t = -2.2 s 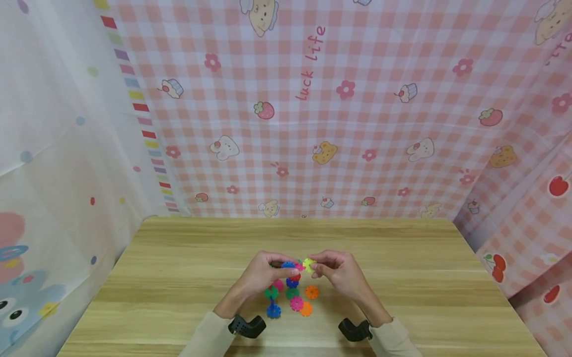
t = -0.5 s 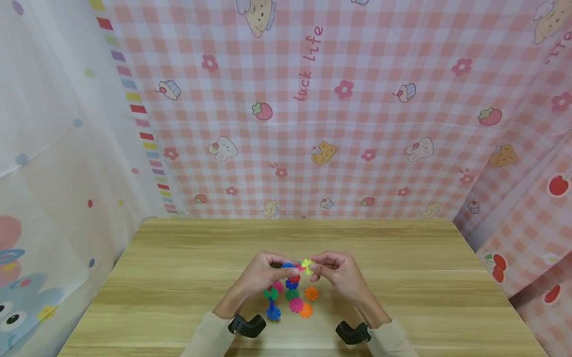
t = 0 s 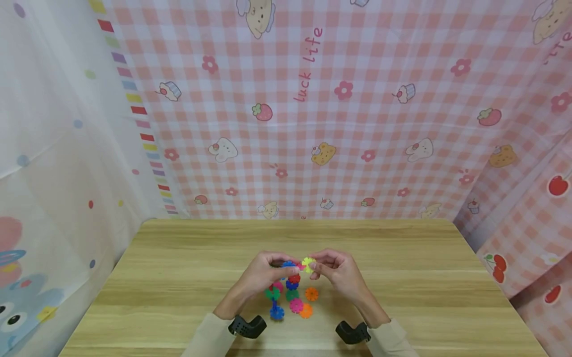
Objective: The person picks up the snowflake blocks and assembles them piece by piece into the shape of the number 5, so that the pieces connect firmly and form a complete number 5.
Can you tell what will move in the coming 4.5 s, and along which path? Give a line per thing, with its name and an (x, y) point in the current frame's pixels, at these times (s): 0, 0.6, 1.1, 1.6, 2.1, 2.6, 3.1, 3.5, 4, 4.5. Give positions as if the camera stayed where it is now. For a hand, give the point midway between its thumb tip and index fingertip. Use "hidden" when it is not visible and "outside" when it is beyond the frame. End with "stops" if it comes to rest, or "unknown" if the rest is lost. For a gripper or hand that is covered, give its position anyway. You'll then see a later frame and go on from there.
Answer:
yellow snowflake block: (307, 265) (308, 263) (309, 261) (309, 260) (303, 255) (297, 252) (293, 254) (287, 257) stops
orange snowflake block: (312, 295) (312, 295) (312, 295) (312, 295) (312, 295) (312, 295) (312, 294) (313, 291) (313, 287) (305, 270)
left hand: (297, 263) (293, 256) (294, 256) (293, 256) (289, 252) stops
right hand: (307, 258) (308, 256) (308, 254) (309, 252) (310, 268) (307, 283) (308, 288) (309, 287) (315, 279) (305, 264)

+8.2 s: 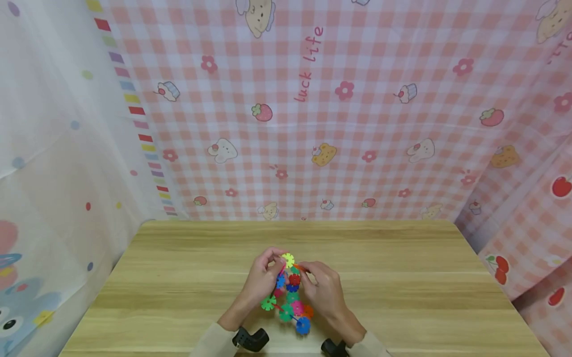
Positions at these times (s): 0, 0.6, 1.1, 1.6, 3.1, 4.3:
multicolored snowflake block assembly: (274, 296) (277, 296) (278, 296) (276, 296) (258, 295) (252, 292)
yellow snowflake block: (288, 260) (292, 260) (294, 261) (291, 262) (268, 258) (261, 256)
orange snowflake block: (299, 267) (300, 268) (302, 268) (299, 268) (279, 264) (272, 263)
left hand: (285, 253) (290, 253) (292, 254) (289, 253) (274, 256) (267, 254)
right hand: (298, 265) (298, 266) (300, 270) (299, 271) (303, 294) (303, 303)

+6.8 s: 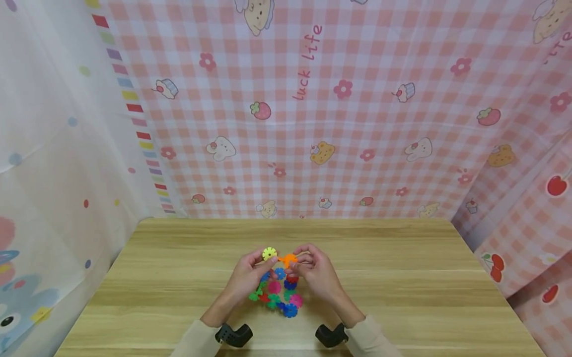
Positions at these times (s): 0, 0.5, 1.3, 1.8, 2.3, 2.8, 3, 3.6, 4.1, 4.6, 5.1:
multicolored snowflake block assembly: (260, 290) (259, 289) (255, 292) (254, 292) (256, 294) (257, 292) (257, 291) (257, 296) (254, 299) (251, 297) (249, 295)
yellow snowflake block: (269, 254) (269, 256) (269, 259) (269, 261) (271, 263) (271, 260) (271, 260) (266, 265) (260, 266) (255, 264) (252, 263)
orange snowflake block: (280, 260) (278, 262) (279, 264) (279, 266) (280, 269) (280, 265) (281, 265) (276, 268) (270, 268) (265, 265) (263, 264)
orange snowflake block: (290, 261) (288, 263) (288, 267) (288, 269) (288, 272) (288, 268) (288, 268) (285, 269) (280, 268) (275, 267) (272, 265)
left hand: (277, 251) (276, 254) (276, 259) (278, 260) (279, 264) (279, 260) (279, 255) (282, 258) (280, 260) (275, 258) (271, 256)
right hand: (291, 256) (291, 258) (290, 262) (289, 266) (290, 269) (290, 266) (289, 265) (285, 265) (281, 263) (294, 259) (296, 268)

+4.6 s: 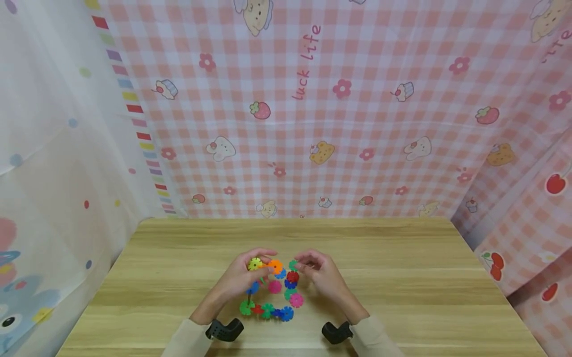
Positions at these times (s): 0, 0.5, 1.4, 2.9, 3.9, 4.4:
red snowflake block: (292, 277) (292, 277) (292, 277) (296, 271) (293, 264) (291, 265)
right hand: (294, 259) (296, 267) (291, 272) (297, 267) (292, 262) (288, 262)

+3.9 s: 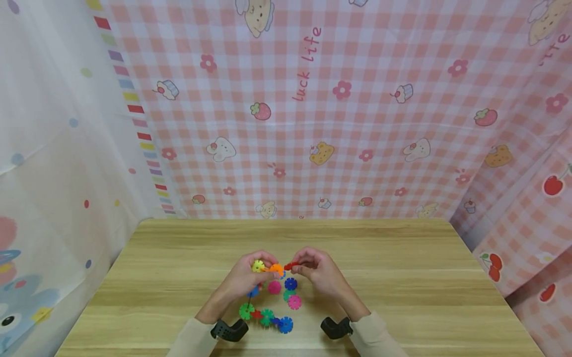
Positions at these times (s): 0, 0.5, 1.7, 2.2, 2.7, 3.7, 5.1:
multicolored snowflake block assembly: (252, 298) (253, 299) (260, 294) (263, 292) (263, 293) (264, 292) (258, 282)
yellow snowflake block: (258, 266) (260, 268) (260, 262) (261, 261) (262, 262) (261, 259) (246, 270)
orange snowflake block: (277, 270) (278, 271) (279, 265) (279, 263) (279, 263) (282, 263) (259, 252)
red snowflake block: (292, 265) (291, 265) (286, 258) (286, 256) (287, 257) (288, 256) (260, 239)
left hand: (278, 265) (278, 267) (279, 262) (279, 258) (280, 259) (277, 250) (258, 245)
right hand: (291, 262) (288, 263) (286, 252) (286, 250) (287, 250) (289, 248) (299, 255)

